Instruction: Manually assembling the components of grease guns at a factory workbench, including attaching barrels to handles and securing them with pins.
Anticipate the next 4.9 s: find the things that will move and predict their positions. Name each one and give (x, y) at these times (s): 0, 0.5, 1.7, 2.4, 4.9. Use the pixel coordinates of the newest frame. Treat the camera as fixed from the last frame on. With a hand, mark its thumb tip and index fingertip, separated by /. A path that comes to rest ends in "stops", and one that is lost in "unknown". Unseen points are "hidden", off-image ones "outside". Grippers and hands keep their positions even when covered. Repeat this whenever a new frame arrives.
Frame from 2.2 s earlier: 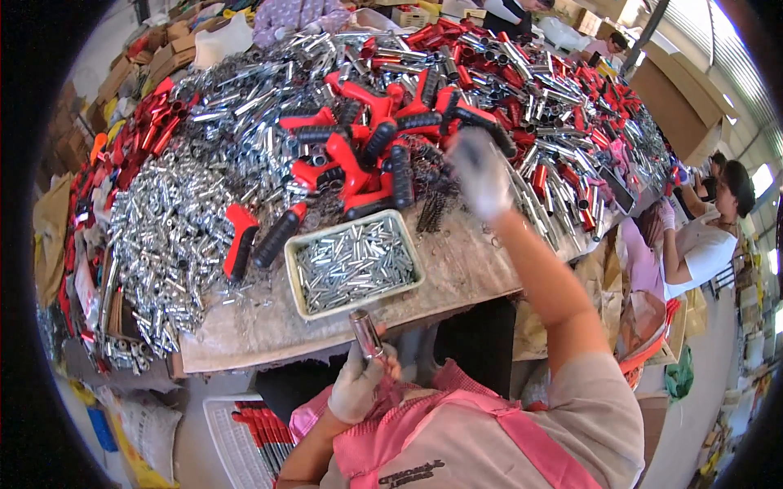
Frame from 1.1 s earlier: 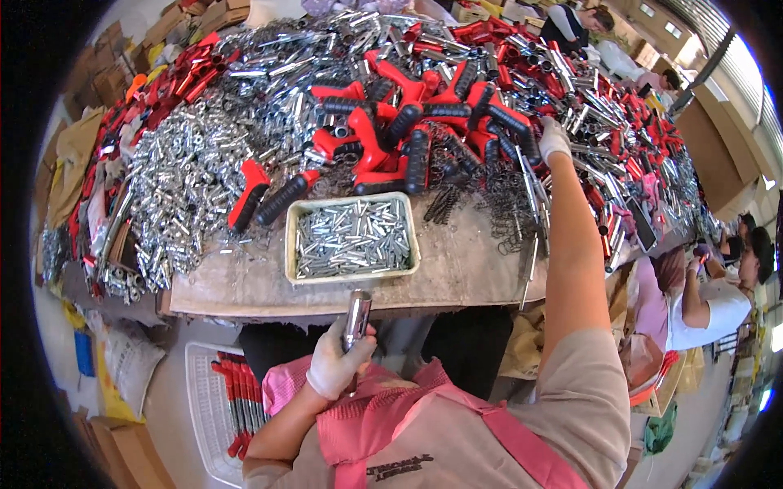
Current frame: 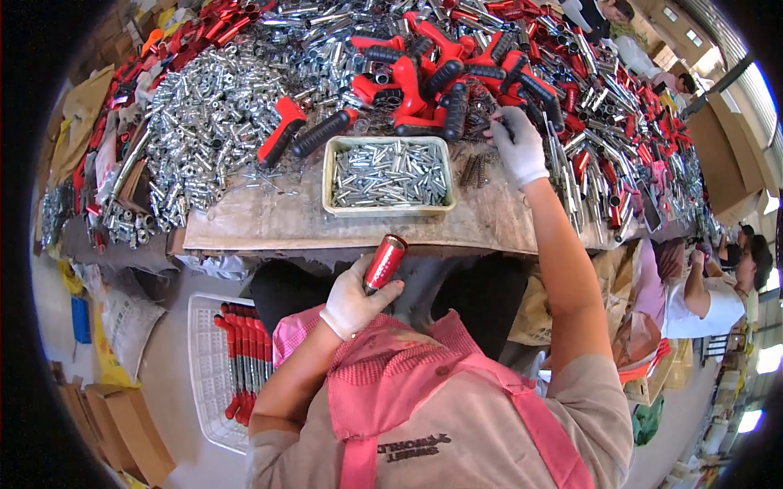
steel barrel assembly: (369, 289) (373, 277) (339, 287) (344, 344) (202, 248)
red metal sleeve: (385, 262) (396, 256) (348, 248) (355, 296) (281, 277)
dark coil spring: (492, 132) (420, 235) (352, 213) (365, 252) hidden
red and black pistol handle: (420, 125) (420, 125) (470, 115) (402, 336) (331, 295)
left hand: (398, 288)/(387, 262) (409, 285)/(394, 241) (364, 273)/(362, 244) (375, 327)/(375, 313) (212, 232)/(227, 224)
right hand: (489, 130)/(489, 122) (425, 243)/(418, 231) (476, 87)/(488, 67) (412, 349)/(377, 308) (331, 312)/(320, 277)

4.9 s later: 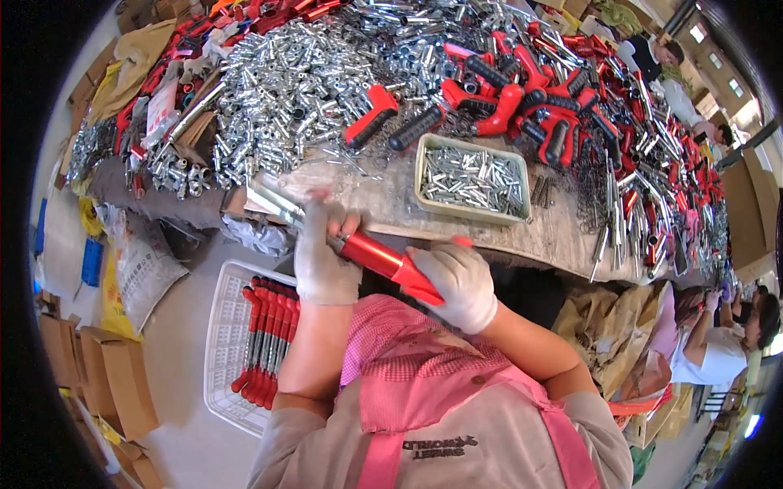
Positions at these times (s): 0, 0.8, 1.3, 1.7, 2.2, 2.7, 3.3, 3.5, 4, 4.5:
steel barrel assembly: (289, 210) (322, 208) (374, 212) (341, 230) (299, 230) (312, 232) (382, 258) (410, 289) (439, 313) (445, 312)
red metal sleeve: (372, 256) (327, 272) (324, 284) (322, 293) (297, 288) (306, 294) hidden hidden hidden hidden
red and black pistol handle: (423, 281) (330, 301) (290, 280) (313, 316) (295, 311) (303, 320) (289, 307) (305, 317) (332, 329) (333, 326)
stepped steel nozzle: hidden hidden (390, 170) (351, 193) (298, 196) (314, 196) (407, 230) hidden hidden hidden
steel front sleeve: hidden hidden hidden hidden hidden hidden (409, 223) (432, 280) (466, 304) (481, 296)
left hand: (308, 196)/(324, 192) (308, 223)/(332, 209) (363, 229)/(377, 223) (326, 245)/(349, 240) (288, 242)/(310, 236) (299, 247)/(323, 238) (372, 276)/(384, 272) (411, 301)/(418, 285) (441, 318)/(451, 313) (451, 318)/(455, 303)
right hand: (411, 299)/(407, 263) (418, 92)/(411, 92) (401, 162)/(393, 156) (339, 149)/(342, 154) (347, 83)/(349, 79) (347, 94)/(346, 88) (428, 230)/(408, 216) (463, 288)/(445, 286) (496, 311)/(485, 292) (510, 293)/(496, 244)

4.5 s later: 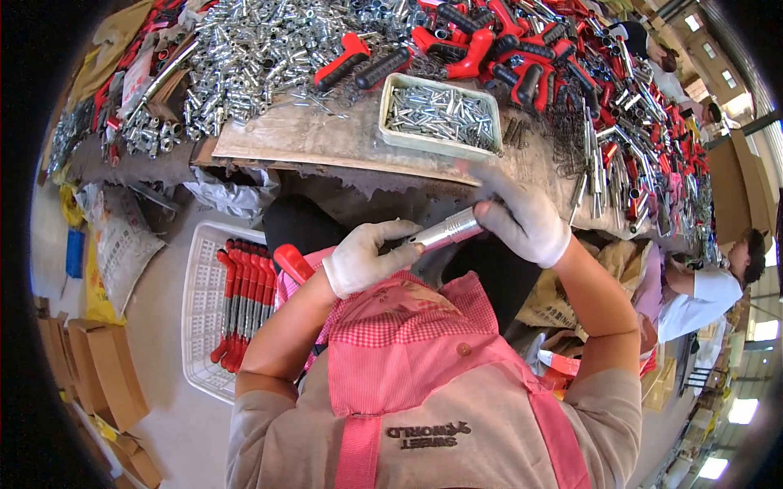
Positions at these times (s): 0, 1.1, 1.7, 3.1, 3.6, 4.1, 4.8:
steel barrel assembly: (412, 246) (334, 194) (408, 272) hidden hidden hidden (264, 327)
red metal sleeve: hidden (379, 238) (422, 283) hidden hidden hidden (258, 356)
red and black pistol handle: (294, 263) (427, 280) (444, 297) hidden hidden (387, 267) (247, 374)
steel front sleeve: (450, 229) (286, 138) hidden hidden hidden hidden (267, 302)
left hand: (419, 251)/(424, 237) (282, 135)/(304, 126) (401, 279)/(401, 273) (411, 241)/(404, 252) (407, 245)/(401, 258) (372, 284)/(384, 242) (242, 365)/(235, 368)
right hand: (483, 226)/(465, 174) (420, 316)/(415, 247) (441, 306)/(447, 278) (414, 275)/(418, 274) (410, 284)/(416, 281) (415, 275)/(400, 243) (454, 231)/(450, 232)

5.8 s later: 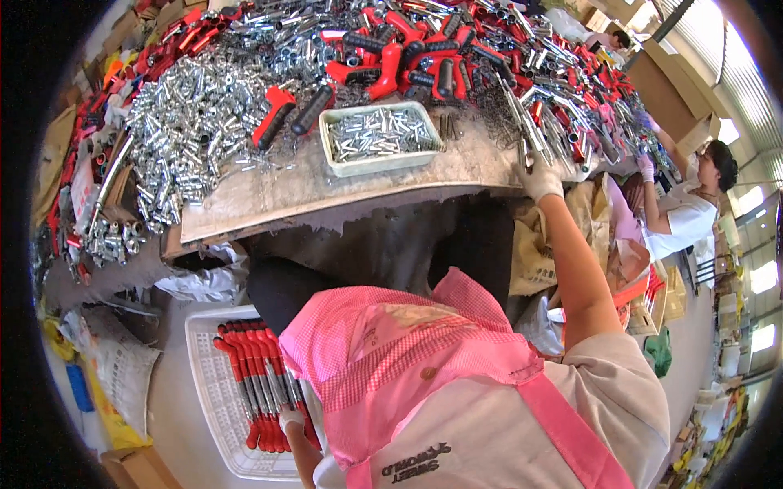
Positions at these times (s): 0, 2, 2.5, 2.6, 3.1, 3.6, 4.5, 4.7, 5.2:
steel plunger rod: (524, 153) (398, 183) (340, 201) (337, 201) (335, 195) (331, 196) (309, 196) (341, 171) (297, 165)
red and black pistol handle: (387, 71) (387, 71) (396, 63) (383, 87) (393, 84) (406, 100) stops
left hand: (294, 410)/(287, 406) (399, 180)/(405, 174) (328, 200)/(339, 190) (324, 198)/(333, 186) (325, 191)/(329, 177) (326, 197)/(328, 179) (294, 194)/(305, 180) (324, 183)/(332, 178) (300, 183)/(284, 175)
right hand: (519, 166)/(534, 152) (426, 193)/(424, 169) (366, 94)/(375, 86) (376, 66)/(383, 62) (410, 47)/(411, 53) (407, 65)/(415, 61) (348, 72)/(334, 59) (371, 144)/(343, 140) (423, 22)/(429, 16)

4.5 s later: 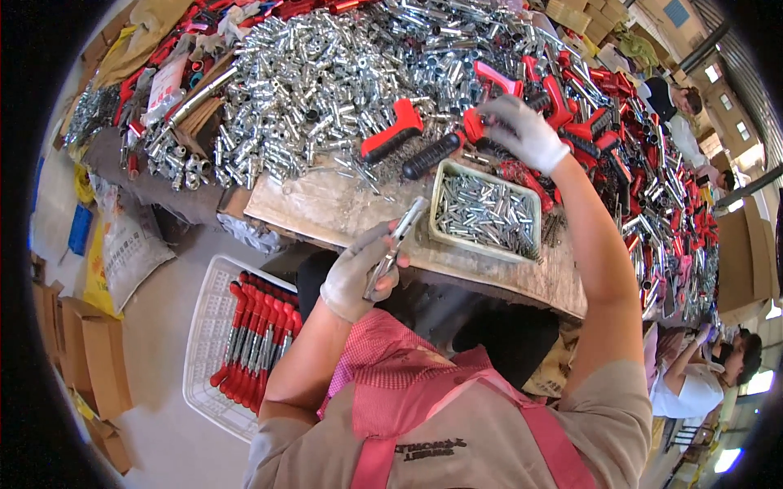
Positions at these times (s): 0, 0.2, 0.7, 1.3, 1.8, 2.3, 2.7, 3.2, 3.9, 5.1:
steel plunger rod: (395, 244) (438, 238) (396, 200) (402, 187) (451, 312) (415, 353) (405, 336) (401, 324) (408, 335) hidden
slotted steel tube: hidden hidden hidden (596, 106) (499, 290) (452, 336) (436, 306) (424, 287) (432, 299) (350, 205)
left hand: (382, 238)/(399, 224) (416, 243)/(425, 234) (391, 220)/(379, 203) (390, 209)/(391, 199) (458, 304)/(463, 294) (449, 324)/(459, 324) (419, 301)/(436, 304) (408, 283)/(424, 289) (422, 300)/(434, 286) (349, 208)/(361, 203)
right hand: (490, 132)/(482, 110) (479, 226)/(455, 209) (574, 100)/(581, 96) (618, 110)/(616, 113) (511, 283)/(506, 276) (478, 295)/(462, 306) (505, 234)/(506, 220) (498, 222)/(500, 211) (457, 308)/(449, 295) (465, 71)/(477, 52)

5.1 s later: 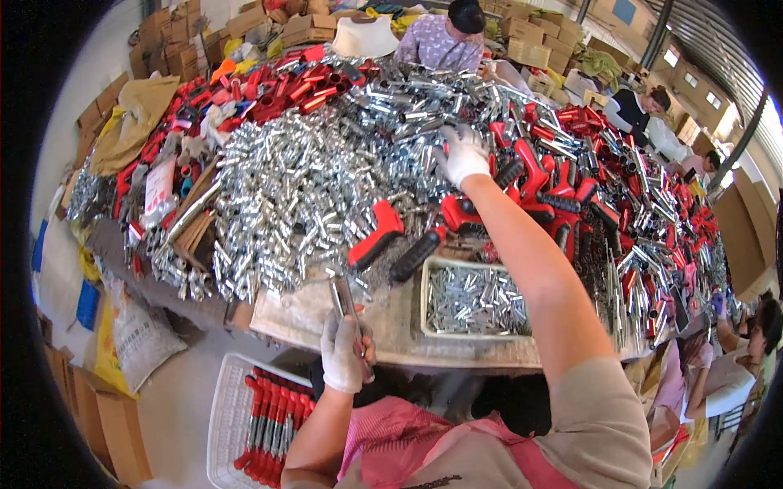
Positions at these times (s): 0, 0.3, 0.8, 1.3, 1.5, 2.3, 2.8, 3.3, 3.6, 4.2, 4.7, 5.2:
slotted steel tube: (346, 312) (340, 311) (342, 318) (388, 324) (451, 354) (473, 416) (471, 416) (431, 415) (425, 404) hidden hidden hidden
red metal sleeve: hidden hidden hidden (528, 222) (499, 326) (522, 404) (508, 407) (460, 382) (450, 385) (377, 364) (404, 370) (415, 418)
dark coil spring: hidden hidden hidden hidden hidden hidden hidden (534, 310) (510, 348) (373, 322) (412, 328) (434, 390)
red and black pistol handle: (417, 254) (417, 254) (417, 254) (417, 254) (417, 254) (417, 254) (417, 254) (417, 254) (417, 254) (412, 250) (482, 336) (505, 411)
left hand: (346, 316)/(356, 308) (341, 319)/(349, 308) (344, 324)/(350, 313) (388, 334)/(396, 324) (449, 378)/(444, 363) (469, 445)/(462, 419) (475, 444)/(469, 414) (468, 420)/(463, 402) (455, 411)/(450, 380) (398, 383)/(388, 373) (428, 397)/(423, 365) (427, 438)/(424, 424)
right hand: (438, 152)/(446, 129) (425, 177)/(433, 166) (539, 129)/(540, 125) (537, 230)/(528, 205) (511, 333)/(504, 300) (519, 415)/(514, 401) (514, 398)/(509, 393) (524, 322)/(526, 310) (528, 347)/(519, 341) (418, 257)/(399, 234) (473, 330)/(462, 299) (495, 436)/(496, 412)

